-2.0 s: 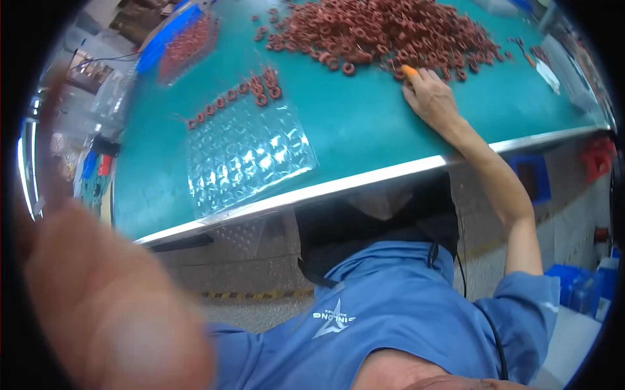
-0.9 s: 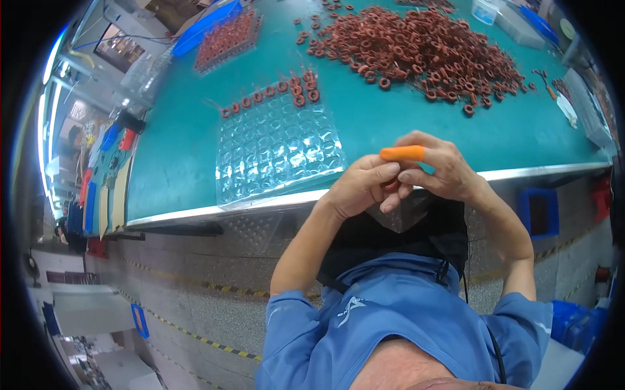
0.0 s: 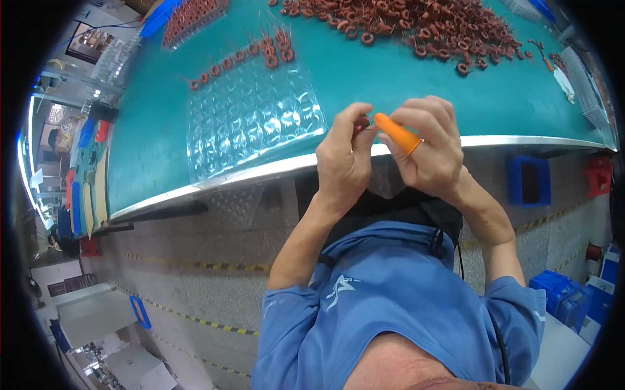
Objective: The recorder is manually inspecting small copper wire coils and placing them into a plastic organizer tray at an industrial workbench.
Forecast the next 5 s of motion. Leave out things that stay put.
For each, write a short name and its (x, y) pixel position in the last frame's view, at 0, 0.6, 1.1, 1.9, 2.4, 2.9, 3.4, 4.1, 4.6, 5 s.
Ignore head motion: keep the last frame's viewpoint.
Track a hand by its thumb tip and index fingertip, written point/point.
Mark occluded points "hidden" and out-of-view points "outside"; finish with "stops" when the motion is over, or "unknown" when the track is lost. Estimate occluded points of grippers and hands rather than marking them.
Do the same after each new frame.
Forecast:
small copper wire coil: (361, 124) (347, 119) (356, 123) (370, 146) (359, 131) (375, 145) (358, 140) (282, 120) (250, 60) (251, 58)
left hand: (372, 128)/(368, 110) (353, 115)/(359, 113) (368, 126)/(364, 112) (378, 150)/(384, 140) (368, 132)/(366, 123) (370, 160)/(374, 136) (359, 147)/(362, 130) (291, 108)/(290, 106) (253, 54)/(252, 52) (271, 43)/(263, 38)
right hand: (386, 136)/(389, 124) (379, 119)/(379, 107) (383, 129)/(383, 126) (390, 138)/(386, 124) (393, 130)/(384, 131) (389, 130)/(380, 144) (380, 130)/(378, 134) (365, 102)/(364, 77) (389, 46)/(388, 38) (388, 31)/(391, 28)

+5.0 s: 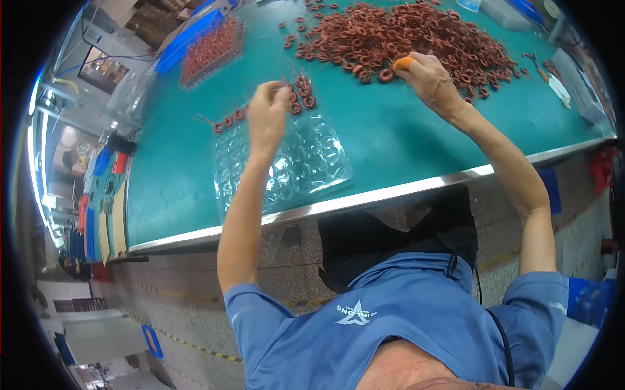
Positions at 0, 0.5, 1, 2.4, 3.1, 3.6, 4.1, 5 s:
small copper wire coil: (386, 75) (387, 132) (395, 140) (374, 165) (373, 175) (374, 183) (379, 187) (374, 174)
left hand: (294, 89)/(286, 83) (377, 122)/(388, 120) (380, 134)/(391, 132) (385, 164)/(386, 155) (383, 190)/(377, 166) (377, 180)/(379, 171) (382, 189)/(382, 192) (373, 174)/(376, 171)
right hand: (402, 74)/(403, 70) (388, 113)/(388, 107) (402, 128)/(399, 123) (406, 138)/(396, 136) (390, 165)/(395, 172) (388, 165)/(376, 151) (378, 157)/(367, 159) (390, 164)/(386, 156)

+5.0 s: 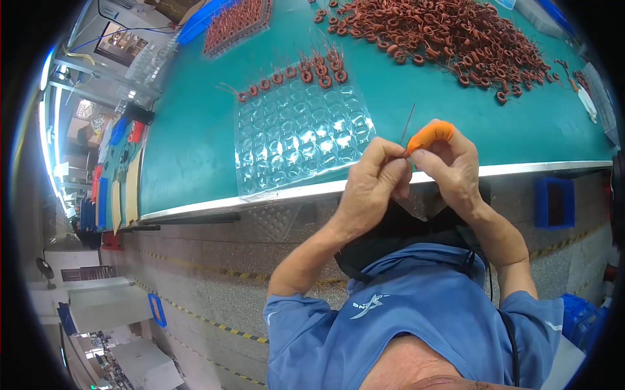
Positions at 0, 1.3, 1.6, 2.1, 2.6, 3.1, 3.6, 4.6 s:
small copper wire coil: (402, 158) (279, 83) hidden hidden hidden hidden hidden hidden
small copper wire coil: hidden (492, 69) (483, 77) (460, 98) (441, 97) (423, 97) (406, 97) (418, 122)
left hand: (401, 158)/(404, 155) (281, 80)/(280, 77) (290, 75)/(291, 72) (415, 101)/(412, 75) (449, 106)/(446, 104) (427, 103)/(434, 111) (405, 89)/(406, 85) (417, 100)/(431, 115)
right hand: (420, 150)/(416, 141) (501, 57)/(495, 53) (493, 64)/(489, 56) (468, 87)/(469, 92) (470, 98)/(468, 93) (436, 109)/(444, 114) (437, 90)/(434, 87) (455, 89)/(439, 87)

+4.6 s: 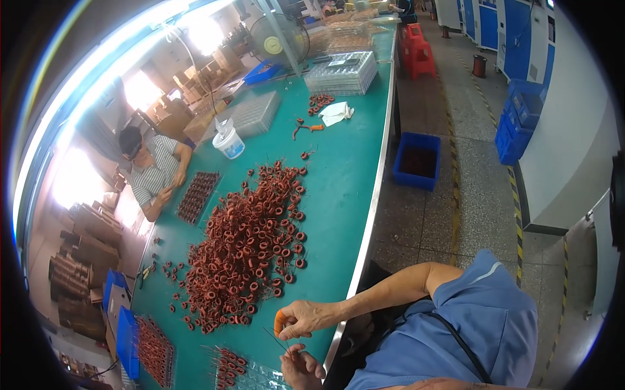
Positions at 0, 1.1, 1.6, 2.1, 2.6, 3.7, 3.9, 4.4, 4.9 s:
small copper wire coil: (296, 359) (298, 365) (292, 347) (297, 353) (292, 355) (276, 379) outside (240, 376) (241, 374)
small copper wire coil: hidden hidden hidden hidden hidden hidden (261, 313) (261, 313) (277, 305)
left hand: (281, 353)/(295, 344) (299, 367)/(297, 356) (287, 350)/(283, 344) (303, 358)/(289, 355) (299, 357)/(288, 352) (270, 377)/(264, 374) outside (236, 374)/(235, 374) (174, 383)/(167, 380)
right hand: (282, 340)/(278, 335) (286, 356)/(288, 361) (285, 339)/(288, 340) (287, 349)/(297, 350) (286, 350)/(291, 346) (282, 340)/(264, 328) (289, 288)/(275, 277) (286, 284)/(278, 277) (276, 284)/(265, 274)

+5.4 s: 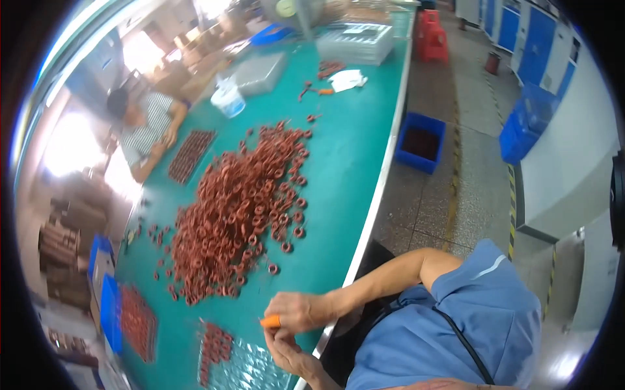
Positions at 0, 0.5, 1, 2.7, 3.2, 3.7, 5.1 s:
small copper wire coil: (286, 289) (295, 322) (310, 338) (271, 349) (276, 349) (296, 340) (297, 331)
left hand: (273, 339)/(265, 322) (292, 327)/(286, 317) (303, 338)/(308, 331) (267, 349)/(270, 342) (282, 344)/(273, 338) (291, 341)/(296, 330) (312, 330)/(294, 326)
right hand: (280, 332)/(268, 321) (290, 315)/(285, 302) (305, 331)/(307, 330) (267, 326)/(264, 321) (277, 331)/(274, 330) (288, 322)/(291, 320) (303, 323)/(304, 317)

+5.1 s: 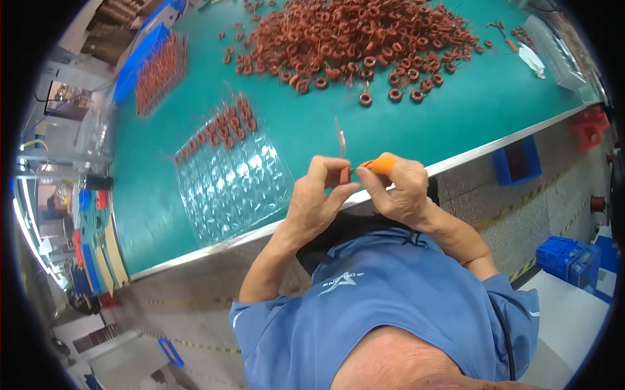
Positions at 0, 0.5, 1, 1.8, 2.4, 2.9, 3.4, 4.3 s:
small copper wire coil: (345, 175) (341, 173) (339, 177) (207, 162) (217, 154) stops
small copper wire coil: (365, 98) (365, 98) (365, 98) (366, 100) (363, 99) (347, 175) (354, 197) hidden
left hand: (354, 186)/(342, 168) (346, 176)/(341, 163) (348, 177)/(343, 165) (204, 160)/(204, 157) (234, 160)/(233, 155) (340, 163)/(357, 161) (342, 181)/(358, 190) (340, 167)/(336, 155)
right hand: (361, 171)/(367, 167) (355, 166)/(356, 140) (348, 163)/(353, 134) (374, 106)/(373, 89) (360, 107)/(362, 93) (365, 171)/(358, 137) (360, 185)/(355, 175) (352, 170)/(360, 168)

